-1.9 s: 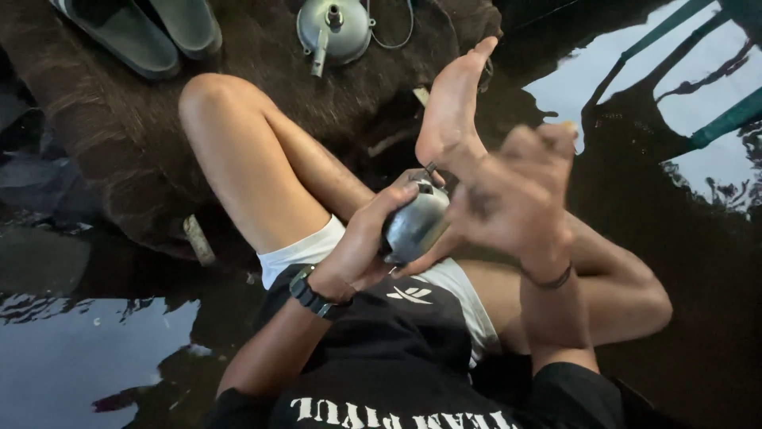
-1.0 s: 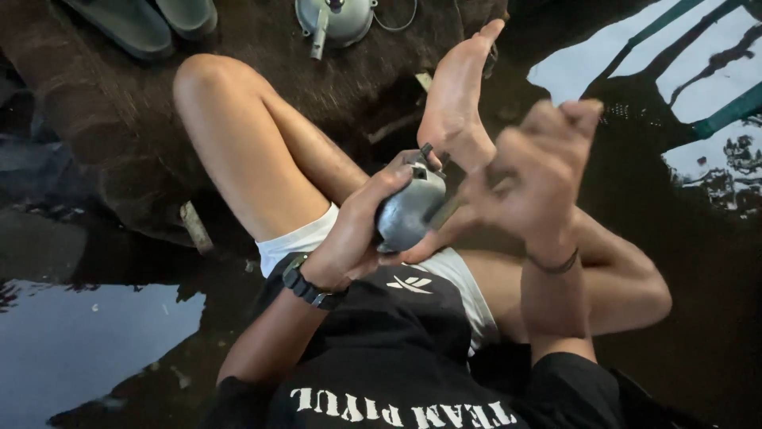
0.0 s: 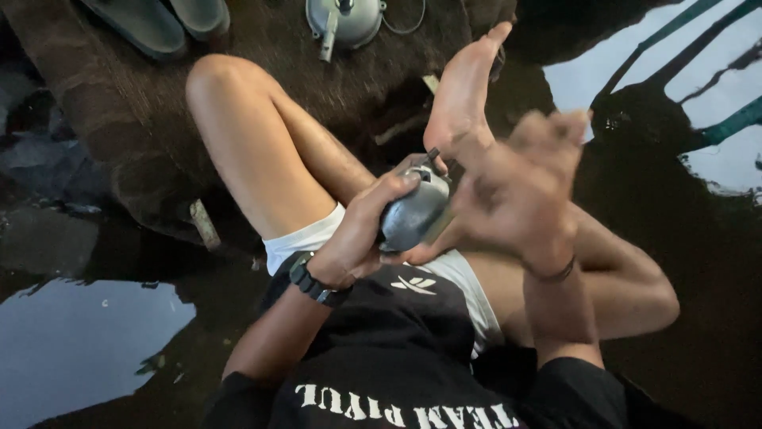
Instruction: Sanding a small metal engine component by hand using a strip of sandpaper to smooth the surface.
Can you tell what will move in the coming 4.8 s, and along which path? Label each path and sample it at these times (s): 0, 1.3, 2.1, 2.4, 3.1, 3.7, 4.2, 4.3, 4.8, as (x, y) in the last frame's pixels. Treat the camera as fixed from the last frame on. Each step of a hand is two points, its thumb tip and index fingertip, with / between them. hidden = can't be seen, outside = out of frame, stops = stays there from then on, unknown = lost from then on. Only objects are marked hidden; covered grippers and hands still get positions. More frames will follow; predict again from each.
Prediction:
yellow stick wrapped in sandpaper: (500, 181) (501, 187) (494, 181) (490, 182) (510, 171) (493, 189) (504, 166) (476, 193) (493, 180)
left hand: (407, 179)/(443, 166) (415, 180)/(447, 165) (408, 176)/(440, 167) (408, 175)/(442, 166) (403, 168)/(438, 154) (406, 165)/(444, 161) (401, 165)/(435, 157) (401, 167)/(435, 160) (394, 165)/(428, 155)
right hand: (468, 166)/(454, 145) (459, 180)/(456, 152) (464, 172)/(484, 194) (455, 178)/(479, 199) (480, 159)/(498, 181) (452, 180)/(455, 165) (455, 169)/(453, 172) (436, 189)/(454, 204) (448, 165)/(445, 175)

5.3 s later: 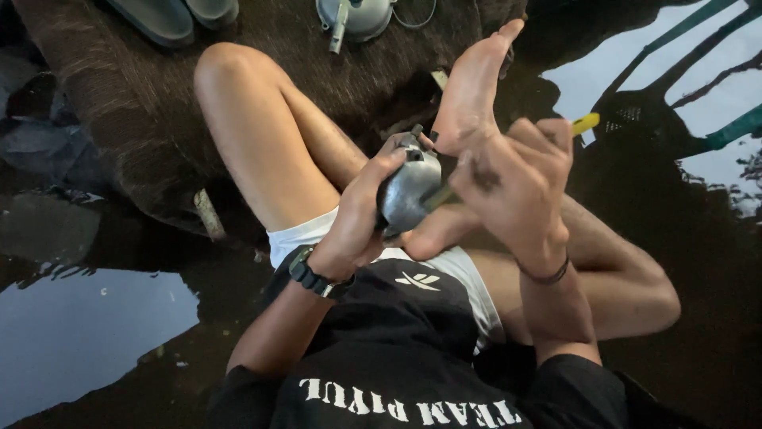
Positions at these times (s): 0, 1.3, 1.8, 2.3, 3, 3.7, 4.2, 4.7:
yellow stick wrapped in sandpaper: (510, 161) (513, 161) (500, 170) (494, 173) (513, 146) (485, 181) (510, 164) (491, 176)
left hand: (395, 155)/(430, 145) (396, 155)/(431, 144) (398, 158)/(435, 149) (402, 164)/(435, 152) (397, 165)/(431, 154) (392, 160)/(423, 163) (396, 160)/(432, 160) (379, 154)/(421, 141)
right hand: (458, 160)/(465, 170) (456, 163)/(480, 185) (458, 163)/(476, 189) (461, 162)/(458, 167) (471, 143)/(488, 164) (440, 182)/(457, 194) (475, 157)/(486, 181) (446, 177)/(460, 193)

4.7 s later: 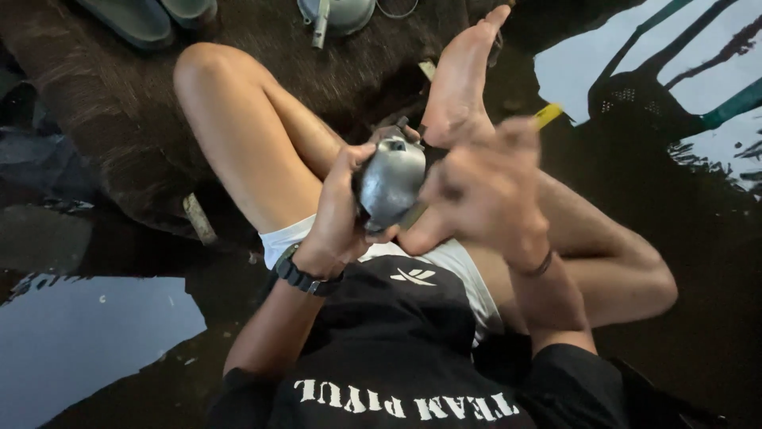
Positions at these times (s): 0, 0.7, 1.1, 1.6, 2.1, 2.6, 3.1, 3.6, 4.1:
silver metal engine housing: (392, 181) (411, 176) (402, 173) (392, 164) (393, 171) (373, 165) (370, 163) (394, 166) (391, 167)
yellow stick wrapped in sandpaper: (481, 167) (518, 138) (506, 155) (495, 151) (492, 169) (471, 162) (485, 157) (479, 172) (493, 150)
left hand: (366, 147)/(410, 133) (381, 140)/(424, 153) (382, 131)/(414, 151) (370, 134)/(409, 134) (374, 117)/(388, 157) (348, 118)/(382, 143) (333, 140)/(406, 121) (366, 145)/(401, 123) (368, 147)/(394, 115)
right hand: (436, 169)/(450, 185) (485, 127)/(505, 161) (456, 144)/(473, 176) (434, 152)/(447, 172) (457, 151)/(484, 176) (438, 172)/(448, 160) (457, 166)/(464, 147) (417, 180)/(445, 172) (423, 166)/(454, 162)

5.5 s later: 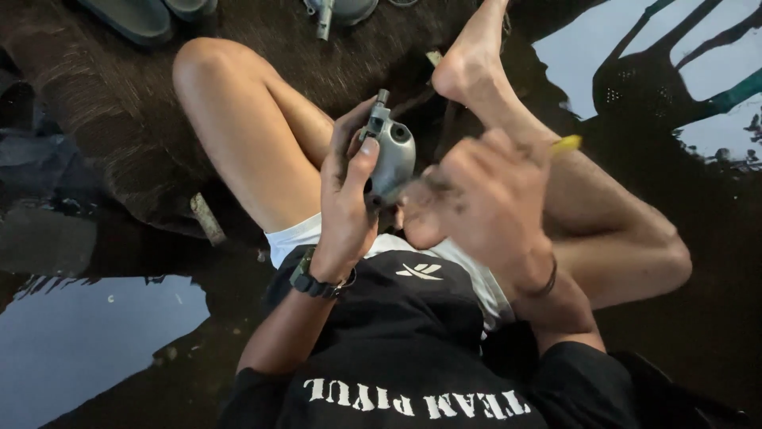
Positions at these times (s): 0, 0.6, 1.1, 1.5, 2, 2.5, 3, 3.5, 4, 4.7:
yellow stick wrapped in sandpaper: (482, 170) (472, 179) (465, 190) (485, 177) (485, 182) (480, 191) (471, 201) (469, 205) (481, 198) (472, 204)
left hand: (373, 148)/(379, 102) (376, 148)/(375, 98) (374, 151)/(376, 102) (368, 149)/(371, 98) (371, 152)/(374, 97) (369, 151)/(372, 101) (353, 147)/(369, 99) (365, 155)/(378, 103) (366, 159)/(378, 105) (363, 161)/(375, 106)
right hand: (409, 171)/(437, 176) (406, 183)/(433, 186) (411, 179)/(434, 184) (430, 172)/(440, 167) (429, 179)/(430, 173) (406, 198)/(419, 181) (402, 203)/(413, 189) (404, 205)/(417, 194) (407, 202)/(422, 184) (417, 195)/(423, 188)

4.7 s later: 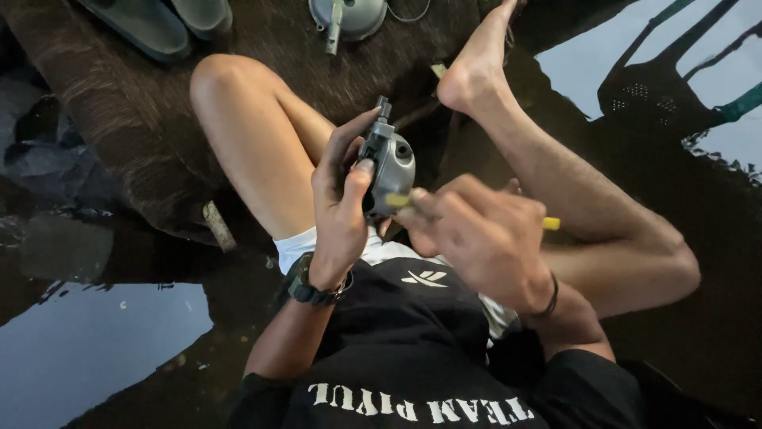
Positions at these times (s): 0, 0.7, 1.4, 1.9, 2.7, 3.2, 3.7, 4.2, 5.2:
silver metal engine housing: (389, 168) (391, 169) (393, 171) (395, 174) (388, 170) (373, 172) (370, 171) (374, 172) (368, 165)
yellow stick wrapped in sandpaper: (473, 212) (467, 219) (479, 211) (485, 210) (460, 225) (457, 217) (460, 204) (464, 200) (441, 219)
left hand: (366, 170)/(378, 117) (367, 172)/(380, 118) (372, 173)/(386, 119) (375, 181)/(392, 126) (364, 176)/(380, 122) (349, 168)/(367, 117) (345, 158)/(368, 122) (343, 155)/(374, 123) (333, 148)/(383, 161)
right hand: (419, 203)/(425, 197) (408, 213)/(418, 200) (422, 206)/(431, 200) (426, 200)/(434, 196) (406, 219)/(415, 208) (397, 211)/(410, 199) (404, 200)/(411, 185) (404, 201)/(415, 186) (394, 216)/(407, 215)

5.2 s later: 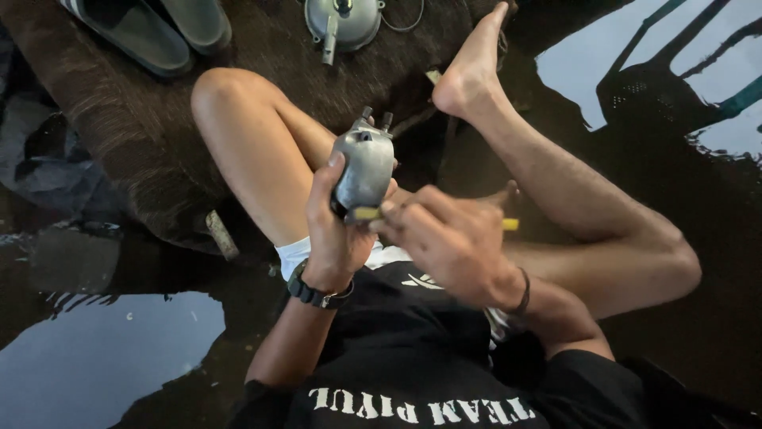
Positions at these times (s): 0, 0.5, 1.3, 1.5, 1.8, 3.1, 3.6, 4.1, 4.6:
silver metal engine housing: (363, 168) (364, 168) (365, 159) (357, 168) (346, 165) (346, 166) (354, 173) (345, 169) (358, 173)
yellow stick wrapped in sandpaper: (436, 219) (440, 216) (434, 214) (418, 239) (413, 235) (428, 228) (431, 212) (424, 231) (431, 208)
left hand: (328, 152)/(378, 164) (332, 150)/(381, 153) (337, 162)/(353, 119) (322, 155)/(361, 133) (314, 140)/(341, 131) (310, 141)/(341, 133) (318, 145)/(354, 141) (313, 146)/(344, 136) (324, 139)/(362, 135)
right hand: (389, 217)/(402, 216) (393, 212)/(402, 206) (401, 195)/(413, 197) (381, 213)/(394, 215) (376, 212)/(389, 215) (380, 206)/(393, 208) (382, 198)/(395, 200) (377, 211)/(389, 212) (381, 195)/(395, 195)

